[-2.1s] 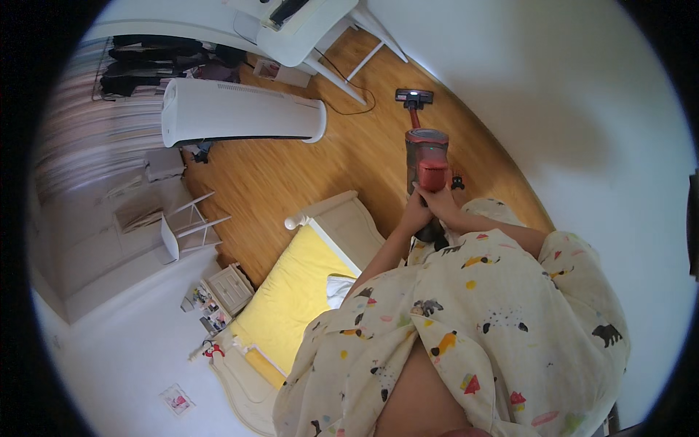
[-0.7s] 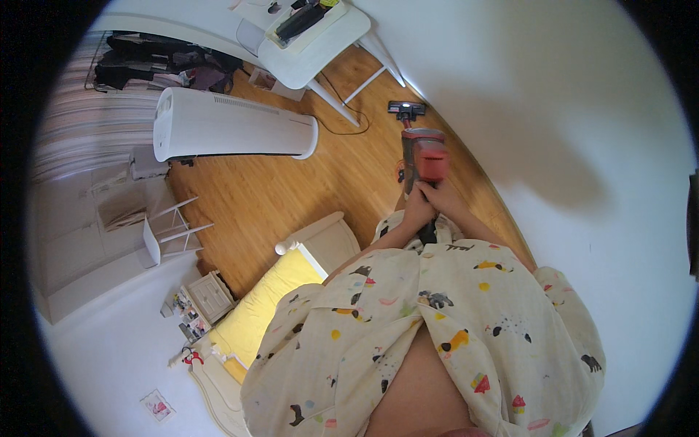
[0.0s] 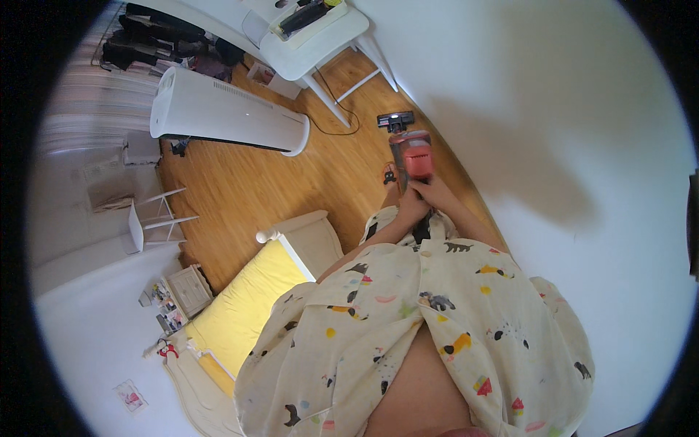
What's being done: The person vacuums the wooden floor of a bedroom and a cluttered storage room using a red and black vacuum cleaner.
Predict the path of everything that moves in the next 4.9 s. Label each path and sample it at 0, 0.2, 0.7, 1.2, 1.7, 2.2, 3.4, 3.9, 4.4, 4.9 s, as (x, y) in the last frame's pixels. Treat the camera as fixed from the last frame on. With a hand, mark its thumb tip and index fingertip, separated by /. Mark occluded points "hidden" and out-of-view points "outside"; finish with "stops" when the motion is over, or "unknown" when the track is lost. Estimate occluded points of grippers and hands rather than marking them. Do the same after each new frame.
red and black stick vacuum cleaner: (413, 151) (416, 153) (418, 150) (413, 173) (420, 182) (419, 172) (420, 173) (422, 168) (425, 164) (411, 145)
left hand: (434, 196)/(427, 181) (437, 200)/(431, 185) (440, 197)/(436, 184) (448, 213)/(447, 204) (450, 222)/(454, 222) (452, 213)/(454, 209) (448, 220)/(437, 199) (430, 208)/(428, 188) (442, 212)/(431, 190) (428, 194)/(419, 181)
right hand: (411, 183)/(414, 174) (416, 188)/(419, 179) (417, 183)/(422, 177) (426, 207)/(433, 191) (434, 211)/(439, 197) (438, 200)/(437, 185) (434, 207)/(435, 192) (430, 198)/(440, 177) (435, 196)/(446, 170) (420, 175)/(423, 156)

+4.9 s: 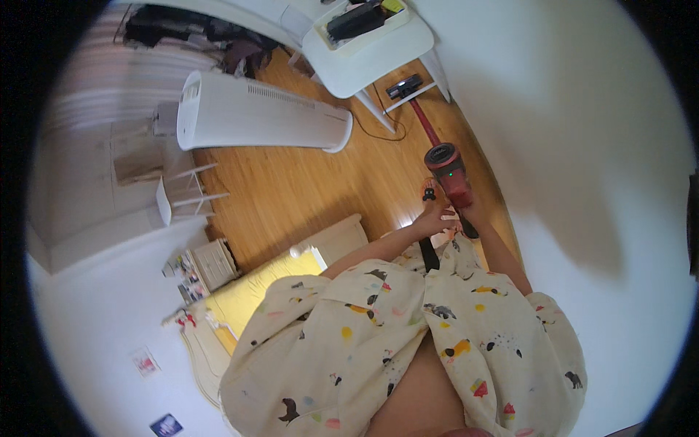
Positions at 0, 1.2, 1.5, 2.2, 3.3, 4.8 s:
red and black stick vacuum cleaner: (448, 172) (418, 237) (418, 242) (385, 217) (370, 201) (363, 196)
left hand: (456, 223)/(449, 207) (420, 256)/(421, 230) (421, 262)/(423, 238) (394, 247)/(399, 242) (381, 238)/(386, 228) (382, 228)/(385, 215)
right hand: (451, 202)/(457, 183) (437, 261)/(438, 250) (434, 269)/(436, 261) (396, 243)/(399, 231) (381, 228)/(383, 212) (374, 217)/(379, 208)

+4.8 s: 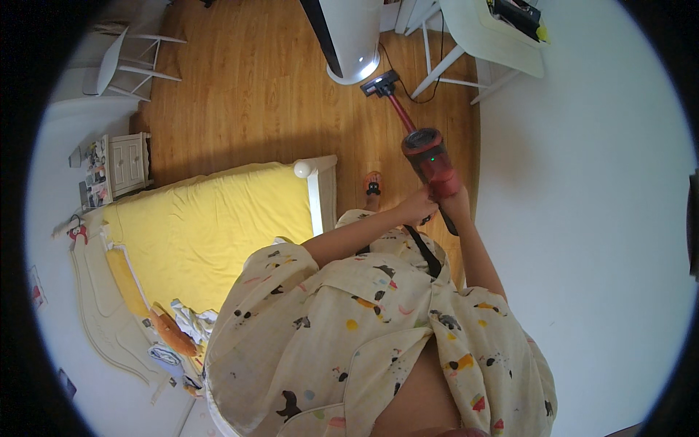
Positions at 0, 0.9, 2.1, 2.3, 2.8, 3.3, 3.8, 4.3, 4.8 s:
red and black stick vacuum cleaner: (428, 156) (429, 191) (443, 147) (445, 142) (400, 132) (376, 136) (328, 143) (325, 145) (300, 139)
left hand: (436, 206)/(442, 193) (435, 239)/(441, 232) (477, 172)/(475, 170) (474, 166)/(478, 164) (429, 139)/(434, 137) (404, 143)/(407, 142) (361, 145)/(356, 145) (365, 149)/(359, 146) (332, 135)/(333, 134)
right hand: (434, 190)/(440, 182) (445, 225)/(455, 195) (472, 166)/(458, 134) (475, 162)/(459, 138) (441, 148)/(423, 123) (408, 145)/(401, 134) (366, 147)/(361, 144) (360, 147)/(359, 140) (332, 137)/(320, 123)

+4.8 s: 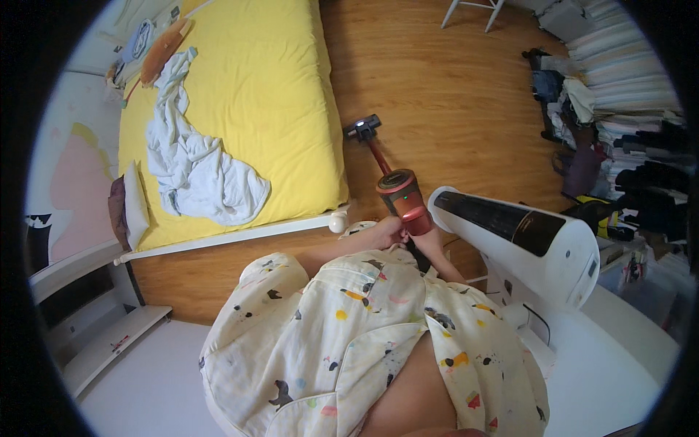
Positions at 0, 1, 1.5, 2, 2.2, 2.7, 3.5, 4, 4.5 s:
red and black stick vacuum cleaner: (402, 196) (403, 125) (389, 110) (385, 70) (370, 59) (364, 39) (380, 6) outside outside
left hand: (406, 226)/(407, 229) (415, 148)/(420, 147) (395, 140)/(402, 137) (391, 94)/(398, 92) (376, 78)/(382, 75) (364, 59)/(372, 56) (375, 20)/(382, 18) (377, 5)/(382, 6) outside
right hand: (404, 229)/(416, 213) (411, 159)/(423, 135) (393, 148)/(398, 138) (390, 104)/(390, 102) (376, 89)/(377, 86) (367, 64)/(377, 57) (374, 23)/(377, 25) (375, 11)/(379, 7) (383, 1)/(388, 1)

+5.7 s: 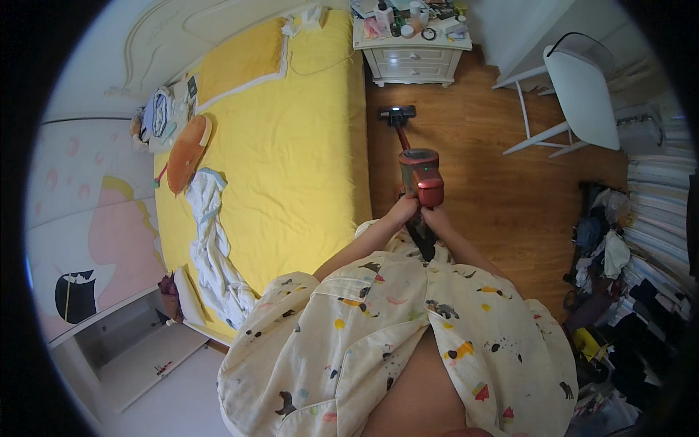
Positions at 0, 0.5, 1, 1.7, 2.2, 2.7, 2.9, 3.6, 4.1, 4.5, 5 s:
red and black stick vacuum cleaner: (422, 172) (401, 143) (403, 147) (442, 209) (447, 245) (450, 225) (448, 199) (444, 135) (462, 148) (471, 163) (483, 165)
left hand: (423, 200)/(430, 200) (406, 166)/(413, 167) (405, 168)/(413, 169) (451, 215)/(458, 216) (442, 238)/(448, 241) (446, 219)/(451, 224) (454, 198)/(460, 205) (448, 143)/(456, 152) (454, 165)/(457, 166) (458, 176)/(456, 176) (473, 179)/(473, 180)
right hand: (421, 208)/(422, 205) (403, 174)/(415, 162) (404, 178)/(422, 162) (443, 242)/(460, 224) (439, 276)/(466, 258) (443, 257)/(468, 239) (442, 234)/(467, 217) (440, 167)/(460, 155) (452, 177)/(460, 180) (457, 191)/(466, 193) (474, 187)/(482, 190)

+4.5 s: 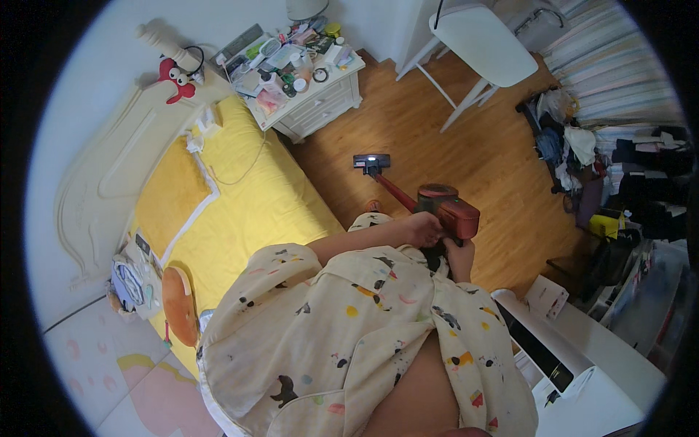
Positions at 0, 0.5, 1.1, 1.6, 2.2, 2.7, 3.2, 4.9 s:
red and black stick vacuum cleaner: (443, 206) (453, 198) (485, 159) (493, 130) (473, 106) (475, 83) (449, 67) (429, 77)
left hand: (441, 227)/(439, 228) (453, 219)/(453, 219) (488, 178)/(491, 179) (497, 150)/(498, 150) (481, 128)/(480, 127) (483, 95)/(483, 98) (459, 80)/(459, 82) (435, 96)/(433, 94)
right hand: (446, 239)/(452, 232) (456, 223)/(463, 218) (487, 185)/(489, 181) (499, 154)/(501, 149) (483, 132)/(487, 129) (486, 109)/(489, 107) (467, 89)/(474, 91) (435, 98)/(443, 95)

